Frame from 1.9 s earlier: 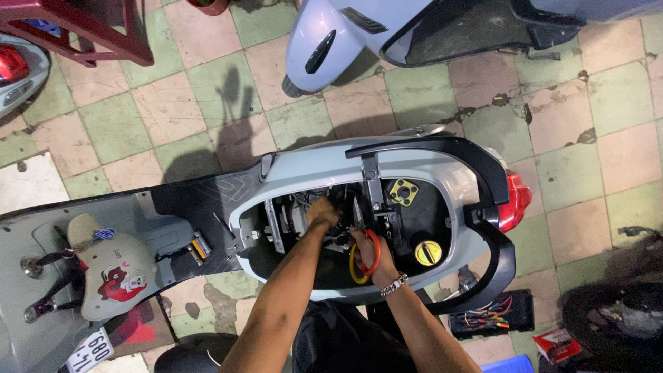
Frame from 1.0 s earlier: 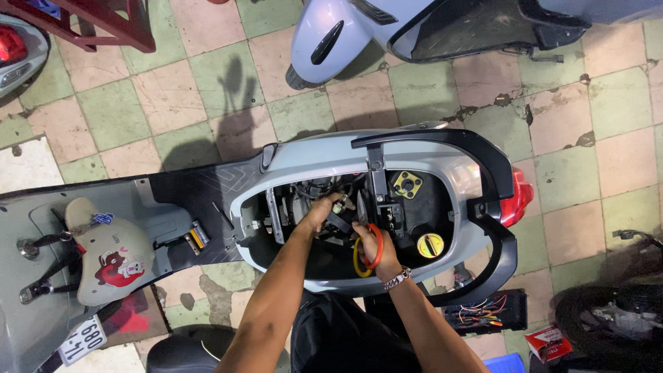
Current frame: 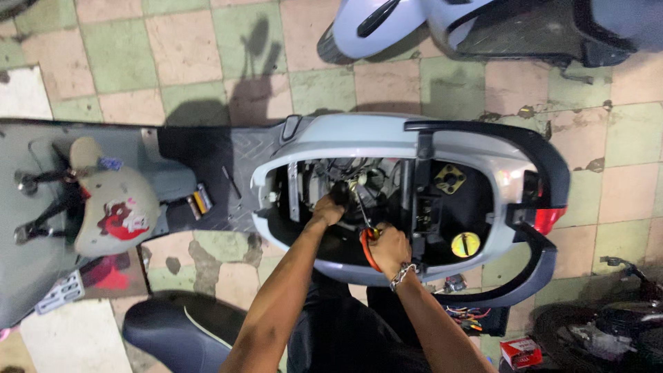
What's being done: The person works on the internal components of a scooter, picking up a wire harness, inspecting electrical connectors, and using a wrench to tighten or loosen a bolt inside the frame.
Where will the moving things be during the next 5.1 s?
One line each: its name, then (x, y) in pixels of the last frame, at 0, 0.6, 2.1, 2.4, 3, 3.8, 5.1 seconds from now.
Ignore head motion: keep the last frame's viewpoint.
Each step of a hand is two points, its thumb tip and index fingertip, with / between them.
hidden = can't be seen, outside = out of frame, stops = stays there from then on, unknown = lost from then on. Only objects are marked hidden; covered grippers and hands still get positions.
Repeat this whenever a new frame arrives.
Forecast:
scissors with red and yellow handles: (369, 230) (229, 210) hidden hidden hidden hidden hidden
left hand: (345, 204)/(344, 196) (234, 212)/(233, 206) outside outside outside outside outside
right hand: (364, 236)/(374, 234) (237, 260)/(241, 236) (67, 338)/(70, 326) outside outside outside outside

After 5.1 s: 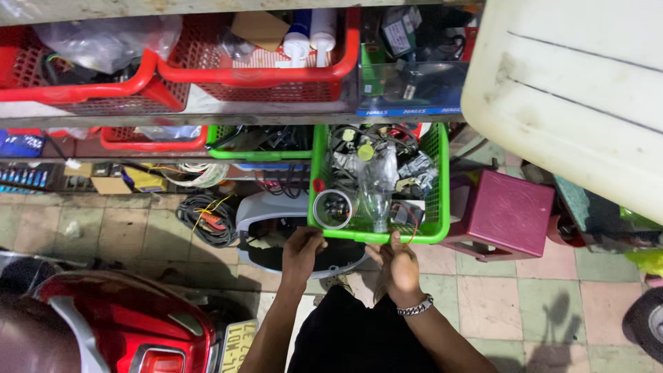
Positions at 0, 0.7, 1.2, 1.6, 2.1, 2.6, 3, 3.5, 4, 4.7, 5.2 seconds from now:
green plastic basket of spare parts: (379, 180) (379, 187) (383, 185) (380, 187) (382, 177) (384, 156) (384, 156) hidden hidden hidden hidden
black electrical module with pale yellow socket: hidden hidden hidden (354, 133) (307, 191) (354, 222) outside outside outside outside outside
left hand: (319, 235)/(321, 234) (338, 238)/(317, 219) (355, 128)/(346, 122) (356, 143)/(344, 130) (300, 188)/(302, 182) (330, 214)/(349, 213) (443, 355)/outside outside outside outside outside
right hand: (398, 234)/(382, 230) (397, 242)/(383, 235) (397, 242)/(383, 236) (396, 241)/(385, 239) (395, 218)/(387, 221) (401, 207)/(385, 208) outside outside outside outside outside

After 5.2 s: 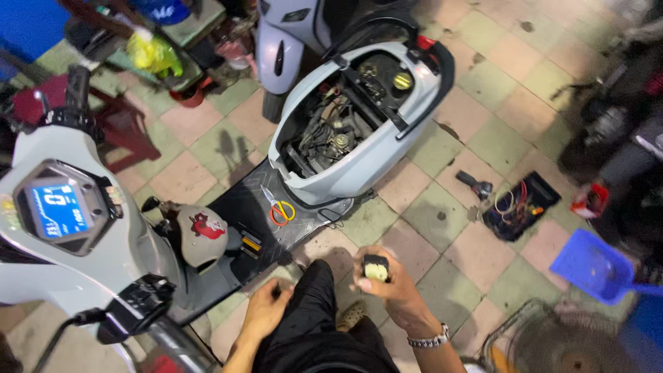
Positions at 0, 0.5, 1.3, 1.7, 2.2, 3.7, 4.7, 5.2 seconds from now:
black electrical module with pale yellow socket: (375, 269) (376, 146) (344, 112) (343, 117) hidden hidden hidden hidden
small dark grey module with white socket: hidden hidden (334, 129) (328, 117) (331, 121) (334, 122) (334, 118) (325, 114)
left hand: (290, 287)/(287, 288) (329, 142)/(326, 145) (326, 119)/(321, 124) (329, 109)/(325, 115) (341, 114)/(322, 120) (342, 113)/(325, 120) (341, 120)/(330, 120) (337, 116)/(322, 108)
right hand: (361, 279)/(357, 259) (364, 134)/(358, 133) (332, 104)/(333, 108) (327, 112)/(328, 116) (323, 111)/(328, 118) (327, 111)/(333, 121) (330, 105)/(336, 104) (326, 93)/(327, 88)

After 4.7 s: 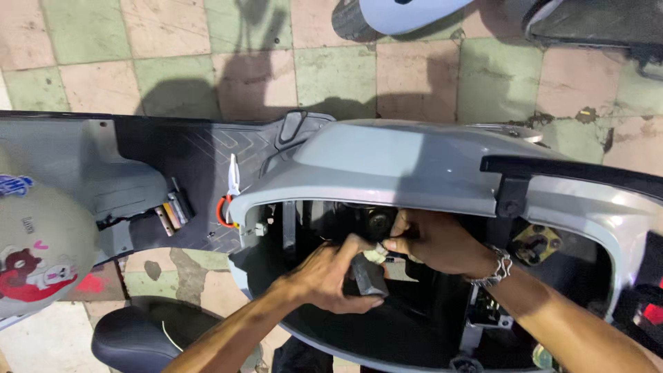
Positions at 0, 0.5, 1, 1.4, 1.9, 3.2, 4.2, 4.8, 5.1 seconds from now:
black electrical module with pale yellow socket: hidden hidden hidden hidden hidden hidden (382, 234) (396, 247) (404, 254)
small dark grey module with white socket: (368, 273) (360, 247) (368, 227) (369, 225) (354, 231) (365, 218) (328, 216) (183, 193) (188, 197)
left hand: (370, 302)/(366, 244) (376, 277)/(370, 225) (375, 225)/(361, 211) (369, 213)/(369, 211) (355, 214)/(348, 206) (371, 221)/(353, 190) (321, 190)/(323, 183) (200, 186)/(173, 179) (205, 192)/(182, 185)
right hand: (385, 244)/(398, 240) (393, 252)/(408, 232) (386, 237)/(390, 226) (388, 239)/(398, 239) (383, 227)/(387, 203) (378, 228)/(390, 221) (391, 227)/(386, 223) (380, 216)/(384, 208) (393, 215)/(384, 217)

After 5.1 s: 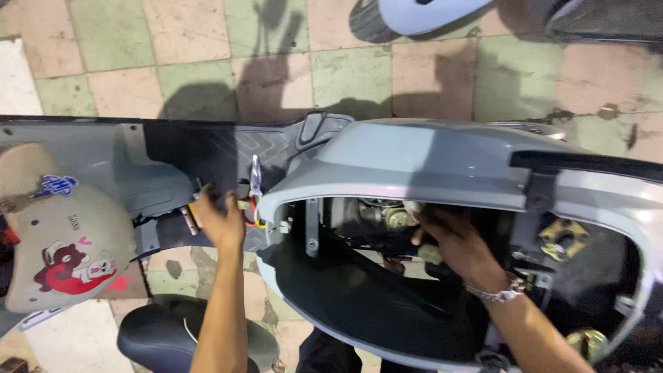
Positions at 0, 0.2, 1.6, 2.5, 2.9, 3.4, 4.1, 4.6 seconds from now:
black electrical module with pale yellow socket: (432, 257) (430, 254) (408, 227) (413, 222) (407, 223) (402, 226) (397, 228) (395, 226)
small dark grey module with white socket: (220, 200) (233, 193) stops
left hand: (237, 194)/(216, 188) (335, 243)/(332, 242) (407, 204)/(403, 192) (419, 212)/(414, 204) (413, 212)/(406, 205) (402, 208)/(405, 213) (397, 203)/(405, 210) (391, 200)/(402, 204)
right hand: (422, 218)/(412, 220) (432, 220)/(418, 221) (444, 230)/(442, 225) (441, 224)/(436, 226) (427, 226)/(421, 228) (423, 230)/(414, 232) (420, 229)/(409, 229) (429, 226)/(417, 238)

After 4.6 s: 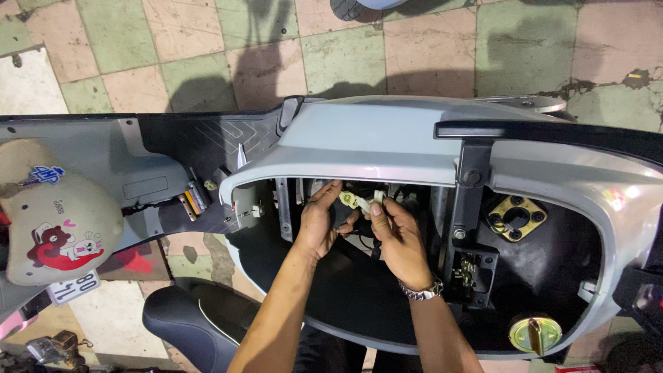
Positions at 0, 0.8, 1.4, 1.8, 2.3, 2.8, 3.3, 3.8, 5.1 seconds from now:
left hand: (336, 181)/(351, 185) (347, 185)/(356, 197) (351, 192)/(356, 199) (327, 178)/(343, 182) (334, 186)/(356, 194) (338, 180)/(359, 194) (337, 181)/(359, 195) (332, 179)/(352, 186) (341, 182)/(355, 193)
right hand: (372, 206)/(365, 219) (367, 209)/(362, 209) (366, 209)/(364, 212) (375, 200)/(366, 214) (388, 199)/(371, 208) (391, 197)/(376, 207) (385, 199)/(371, 209) (362, 213)/(360, 206) (367, 212)/(367, 205)

